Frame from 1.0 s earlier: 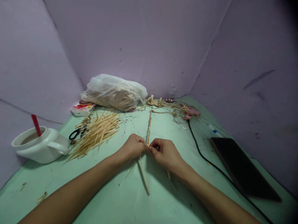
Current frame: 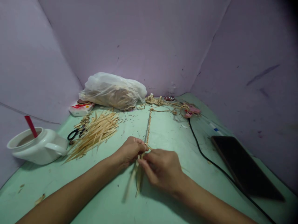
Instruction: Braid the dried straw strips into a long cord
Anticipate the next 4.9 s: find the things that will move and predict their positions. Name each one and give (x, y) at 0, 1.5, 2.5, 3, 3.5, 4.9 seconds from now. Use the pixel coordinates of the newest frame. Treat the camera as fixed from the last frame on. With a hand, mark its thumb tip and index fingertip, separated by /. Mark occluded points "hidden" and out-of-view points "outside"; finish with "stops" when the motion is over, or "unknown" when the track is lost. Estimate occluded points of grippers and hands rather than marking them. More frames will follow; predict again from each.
left hand: (148, 150)/(146, 150) (150, 154)/(148, 159) (146, 153)/(145, 157) (148, 154)/(145, 156) (149, 152)/(145, 154) (144, 146)/(146, 146)
right hand: (145, 158)/(146, 160) (148, 148)/(150, 150) (153, 153)/(152, 156) (150, 165)/(147, 166) (149, 145)/(150, 149) (148, 149)/(152, 153)

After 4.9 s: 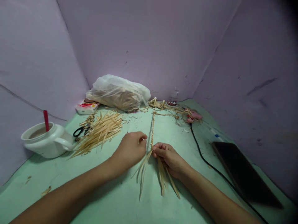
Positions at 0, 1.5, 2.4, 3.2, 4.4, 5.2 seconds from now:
left hand: (149, 146)/(149, 147) (153, 154)/(151, 156) (153, 167)/(151, 170) (151, 156)/(148, 158) (152, 157)/(150, 158) (151, 167)/(149, 171)
right hand: (151, 149)/(155, 153) (159, 140)/(159, 146) (151, 152)/(154, 154) (153, 156)/(152, 156) (155, 146)/(156, 150) (152, 156)/(155, 157)

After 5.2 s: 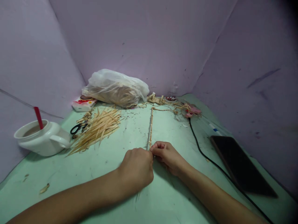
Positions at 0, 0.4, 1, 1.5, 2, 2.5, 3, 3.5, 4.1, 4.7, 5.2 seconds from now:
left hand: (150, 162)/(148, 166) (148, 147)/(150, 149) (147, 154)/(146, 154) (149, 155)/(147, 156) (153, 154)/(151, 154) (148, 155)/(146, 160) (151, 171)/(151, 170) (153, 154)/(152, 159) (150, 156)/(147, 158) (152, 157)/(150, 157) (147, 158)/(144, 164)
right hand: (151, 151)/(153, 152) (150, 152)/(154, 153) (155, 154)/(151, 155) (153, 163)/(151, 165) (157, 141)/(156, 147) (152, 154)/(154, 154) (149, 151)/(152, 153) (150, 155)/(152, 153) (156, 160)/(153, 164) (155, 146)/(156, 151) (152, 154)/(153, 157)

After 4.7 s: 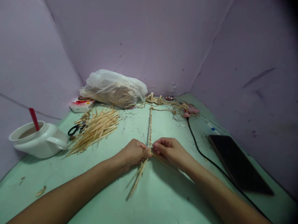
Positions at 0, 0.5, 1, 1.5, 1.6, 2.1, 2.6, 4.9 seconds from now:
braided straw cord with loose ends: (150, 133) (150, 133) (149, 133) (149, 130) (150, 131) (150, 130) (151, 132) (154, 126)
left hand: (150, 157)/(148, 157) (145, 158)/(142, 164) (153, 172)/(152, 175) (153, 153)/(149, 160) (150, 155)/(147, 161) (144, 157)/(143, 159) (146, 159)/(147, 163) (146, 153)/(146, 157)
right hand: (153, 145)/(154, 151) (150, 155)/(152, 157) (148, 154)/(150, 156) (148, 156)/(149, 156) (148, 156)/(150, 157) (154, 157)/(152, 160) (151, 169)/(147, 165) (152, 106)/(153, 110)

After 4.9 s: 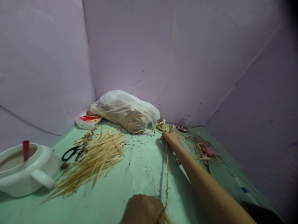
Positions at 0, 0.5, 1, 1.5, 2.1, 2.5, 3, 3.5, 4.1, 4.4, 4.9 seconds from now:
braided straw cord with loose ends: (168, 167) (164, 154) (154, 145) (156, 152) (157, 155) (153, 156) (159, 157) (173, 158) (161, 146) (154, 153) (156, 157)
left hand: (157, 218)/outside (147, 184)/(146, 194) (150, 143)/(149, 144) (149, 143)/(150, 146) (147, 147)/(145, 148) (144, 146)/(144, 148) (131, 138)/(131, 140) (144, 156)/(140, 160) (147, 153)/(145, 159) (151, 170)/(150, 168) (147, 165)/(144, 165)
right hand: (164, 137)/(164, 140) (168, 138)/(167, 137) (156, 149)/(158, 149) (154, 156)/(153, 145) (164, 152)/(165, 146) (163, 152)/(159, 147) (178, 157)/(175, 160) (198, 143)/(194, 140) (163, 148)/(164, 149) (156, 150)/(152, 159) (158, 153)/(158, 156)

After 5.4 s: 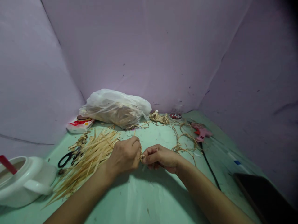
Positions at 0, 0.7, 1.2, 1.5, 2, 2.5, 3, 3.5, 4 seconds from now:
braided straw cord with loose ends: (143, 157) (143, 154) (145, 148) (146, 149) (148, 151) (146, 153) (149, 155) (150, 155) (158, 131)
left hand: (138, 150)/(138, 151) (137, 146)/(137, 152) (137, 153)/(136, 158) (141, 150)/(141, 145) (141, 153)/(143, 155) (143, 152)/(144, 155) (145, 150)/(146, 153) (145, 148)/(147, 149) (151, 151)/(152, 142)
right hand: (145, 163)/(146, 160) (143, 156)/(145, 157) (148, 150)/(147, 144) (148, 151)/(150, 143) (148, 155)/(149, 141) (150, 152)/(147, 152) (149, 151)/(149, 152) (152, 154)/(153, 154) (156, 129)/(157, 127)

